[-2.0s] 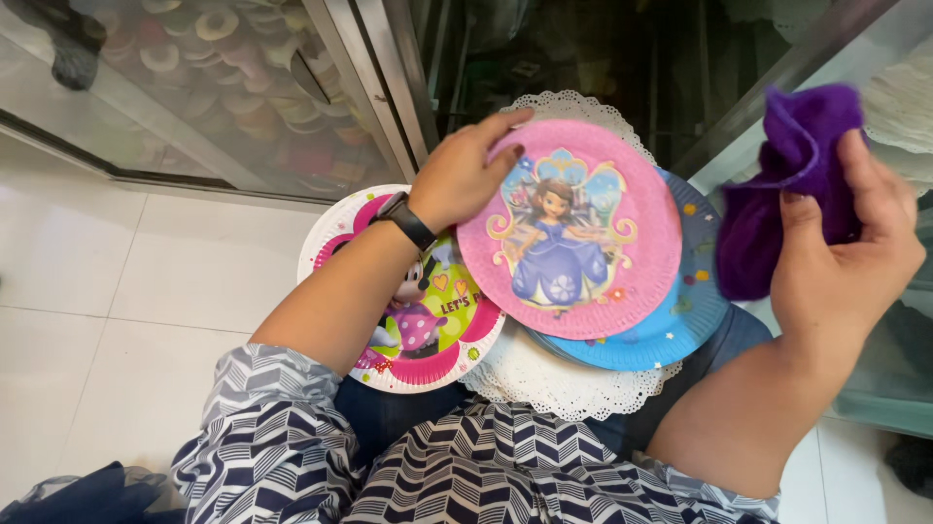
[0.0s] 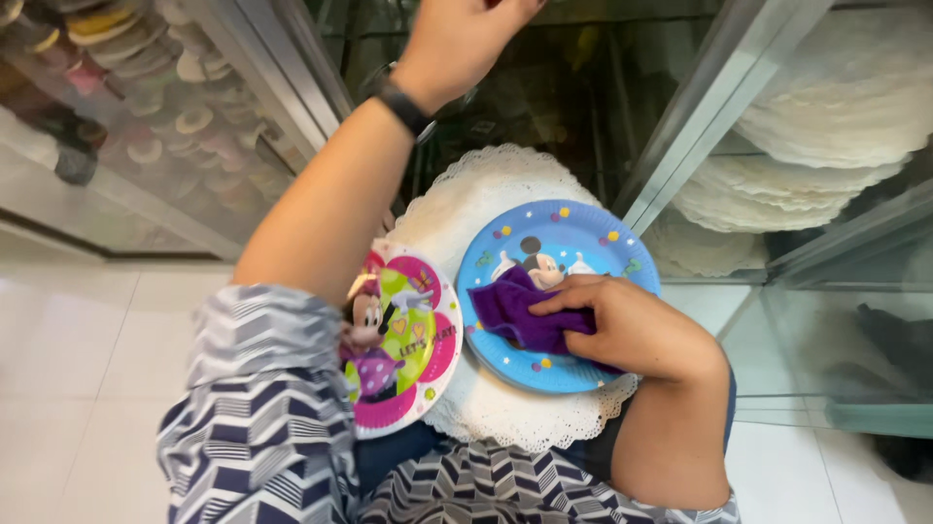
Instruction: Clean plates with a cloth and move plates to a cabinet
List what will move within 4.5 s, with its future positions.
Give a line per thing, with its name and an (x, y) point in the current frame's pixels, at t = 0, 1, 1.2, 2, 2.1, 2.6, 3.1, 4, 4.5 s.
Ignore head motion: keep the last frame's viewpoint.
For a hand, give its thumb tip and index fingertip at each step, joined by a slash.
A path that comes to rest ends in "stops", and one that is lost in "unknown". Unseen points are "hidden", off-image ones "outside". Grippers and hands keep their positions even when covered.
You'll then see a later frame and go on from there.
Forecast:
purple cloth: (525, 311) (743, 260) (743, 231) (602, 215) (520, 245) (483, 310) (497, 273) (658, 177) (673, 176)
Minnie Mouse paper plate: (382, 341) (358, 341) (332, 293) (529, 270) (524, 278) (536, 280) (538, 285) stops
right hand: (572, 338)/(527, 313) (819, 250)/(783, 184) (800, 246)/(766, 183) (626, 258)/(623, 233) (551, 274)/(535, 232) (540, 320)/(478, 306) (525, 318)/(501, 277) (664, 207)/(684, 166) (677, 201)/(703, 168)

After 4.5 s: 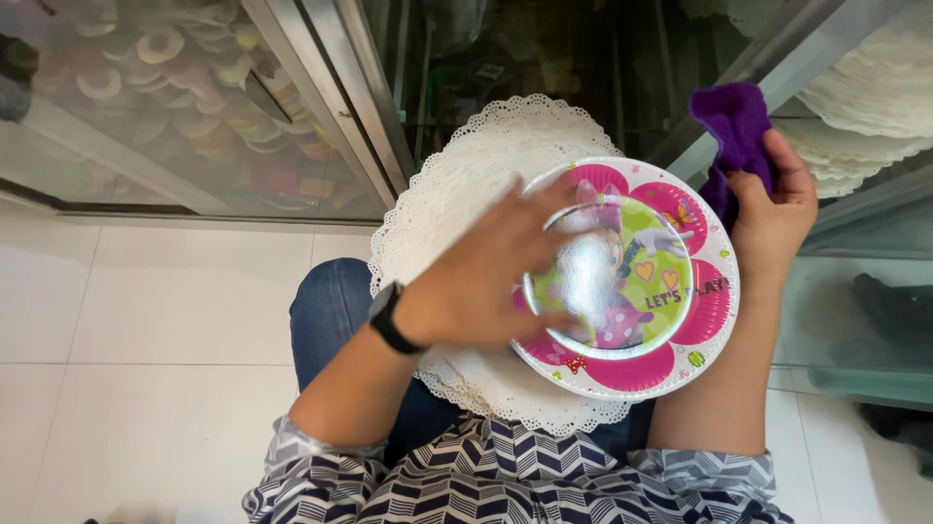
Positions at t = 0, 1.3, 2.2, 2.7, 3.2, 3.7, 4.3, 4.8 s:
purple cloth: (733, 143) (739, 141) (659, 211) (575, 294) (594, 235) (571, 312) (577, 312) (568, 299)
Minnie Mouse paper plate: (620, 277) (535, 24) (459, 38) stops
left hand: (572, 323)/(606, 230) (469, 107)/(499, 93) (518, 171)/(541, 136) (525, 196)/(554, 161) stops
right hand: (735, 172)/(769, 136) (738, 172)/(770, 137) (689, 271)/(689, 218) (595, 325)/(571, 289) (603, 274)/(589, 235) (613, 337)/(573, 326) (614, 337)/(571, 326) (613, 314)/(570, 287)

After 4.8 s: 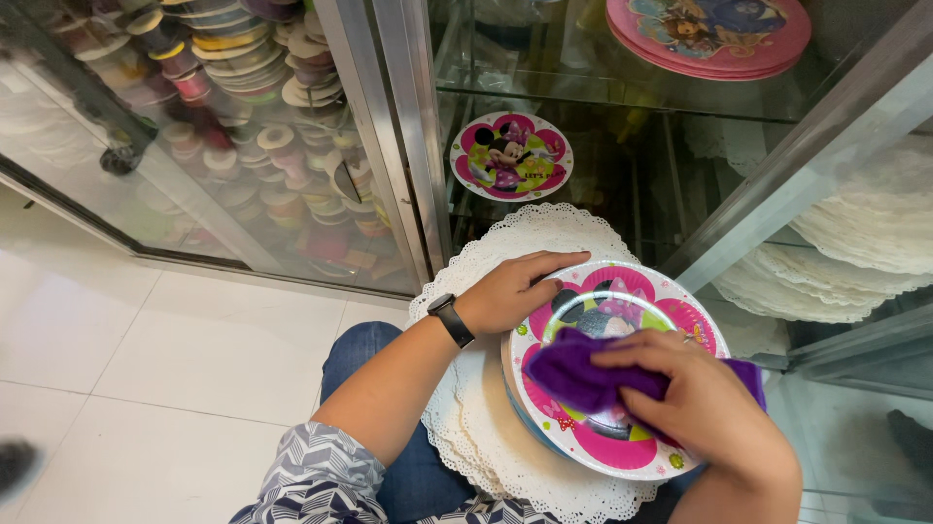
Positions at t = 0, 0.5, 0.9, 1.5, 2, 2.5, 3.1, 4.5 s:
purple cloth: (590, 374) (622, 330) (595, 409) (613, 344) (722, 465) (831, 389) (748, 340) (818, 326)
Minnie Mouse paper plate: (620, 368) (620, 369) (621, 371) (617, 370) (622, 369) (623, 371) (605, 365) (542, 154)
left hand: (557, 282)/(587, 255) (555, 283)/(587, 256) (555, 284)/(587, 257) (554, 285)/(587, 258) (555, 285)/(587, 257) (603, 473)/(652, 403) (512, 349)/(528, 215) (524, 185)/(537, 189)
right hand: (631, 392)/(593, 363) (630, 366)/(611, 329) (638, 429)/(587, 412) (640, 383)/(615, 349) (794, 485)/(797, 488) (857, 350)/(865, 345) (767, 348)/(797, 312) (860, 333)/(817, 261)

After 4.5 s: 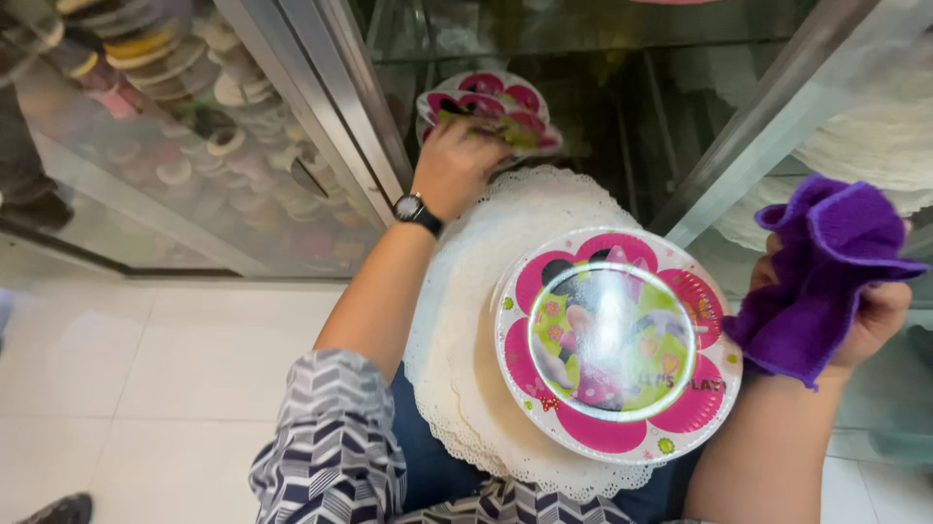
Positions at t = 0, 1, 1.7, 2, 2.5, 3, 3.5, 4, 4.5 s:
purple cloth: (824, 274) (824, 278) (812, 272) (809, 275) (646, 284) (602, 380) (573, 365) (716, 307) (735, 268)
Minnie Mouse paper plate: (493, 124) (491, 120) (474, 80) (474, 94) stops
left hand: (492, 155)/(506, 156) (480, 171)/(486, 167) (526, 156)/(520, 152) (508, 147)/(496, 145) (560, 225)/(567, 218) (549, 264)/(557, 232) (546, 266)/(556, 233) (546, 261)/(555, 230) (557, 269)/(565, 220)
right hand: (871, 278)/(819, 199) (868, 282)/(827, 208) (853, 273)/(869, 221) (853, 274)/(863, 224) (663, 310)/(663, 264) (611, 411)/(581, 381) (575, 405)/(548, 368) (722, 277)/(741, 231) (749, 247)/(775, 207)

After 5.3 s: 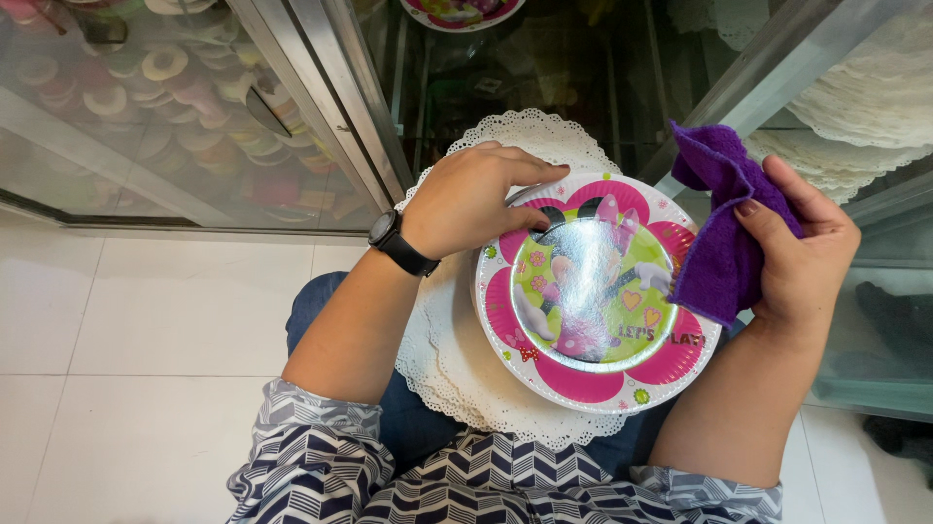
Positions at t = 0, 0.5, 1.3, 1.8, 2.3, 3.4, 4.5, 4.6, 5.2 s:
purple cloth: (726, 221) (732, 224) (720, 232) (734, 242) (622, 245) (627, 281) (715, 231) (724, 228) (753, 219)
Minnie Mouse paper plate: (599, 291) (595, 273) outside (466, 8) stops
Minnie Mouse paper plate: hidden hidden (603, 301) (603, 301) (596, 298) (595, 293) (595, 291) (596, 291) (595, 271)
left hand: (551, 222)/(564, 172) (551, 181)/(555, 163) (450, 10)/outside (490, 104)/(500, 88) (532, 185)/(554, 177) (529, 193)/(549, 179) (540, 222)/(542, 180) (541, 222)/(545, 180) (525, 196)/(529, 169)
right hand: (741, 205)/(772, 163) (744, 206)/(775, 163) (733, 208)/(757, 167) (743, 214)/(774, 174) (608, 277)/(615, 215) (638, 292)/(614, 245) (741, 213)/(780, 166) (752, 214)/(794, 167) (783, 215)/(833, 171)

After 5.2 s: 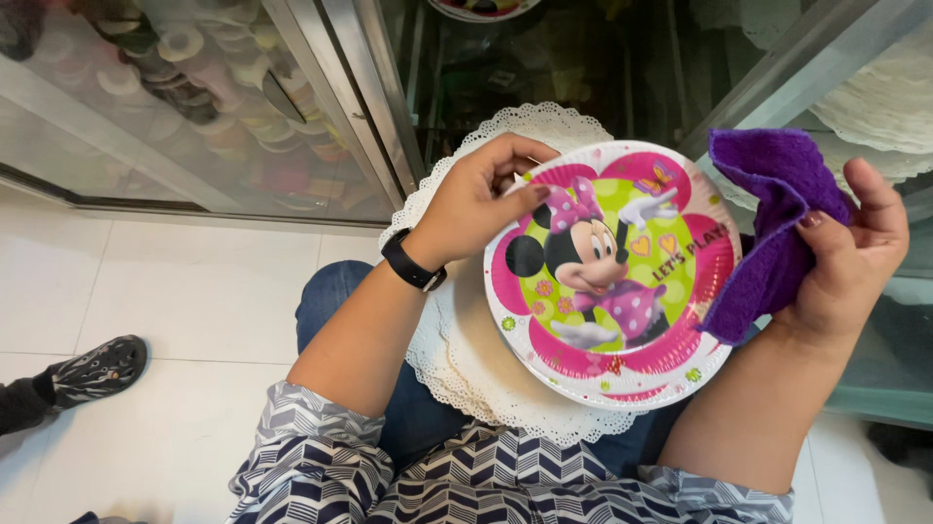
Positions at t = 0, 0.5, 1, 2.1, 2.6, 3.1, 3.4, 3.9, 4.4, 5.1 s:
purple cloth: (773, 218) (752, 218) (760, 239) (596, 279) (652, 323) (655, 290) (644, 289) (607, 364) (744, 358) (713, 311)
Minnie Mouse paper plate: (612, 265) (579, 83) outside hidden hidden hidden hidden hidden outside outside
Minnie Mouse paper plate: hidden (614, 293) (614, 293) (614, 287) (617, 288) (612, 287) (612, 290) (612, 293) (611, 291) (555, 119)
left hand: (546, 187)/(550, 159) (478, 100)/(480, 66) outside (571, 174)/(599, 166) (572, 178)/(599, 168) (571, 177)/(597, 168) (578, 188)/(597, 168) (591, 210)/(579, 171) (584, 197)/(588, 176) (455, 90)/(465, 71)
right hand: (804, 215)/(858, 171) (786, 211)/(829, 166) (793, 222)/(835, 178) (585, 324)/(549, 287) (672, 348)/(636, 326) (683, 290)/(647, 268) (673, 305)/(635, 281) (625, 399)/(580, 371) (805, 378)/(801, 315) (743, 304)/(733, 254)

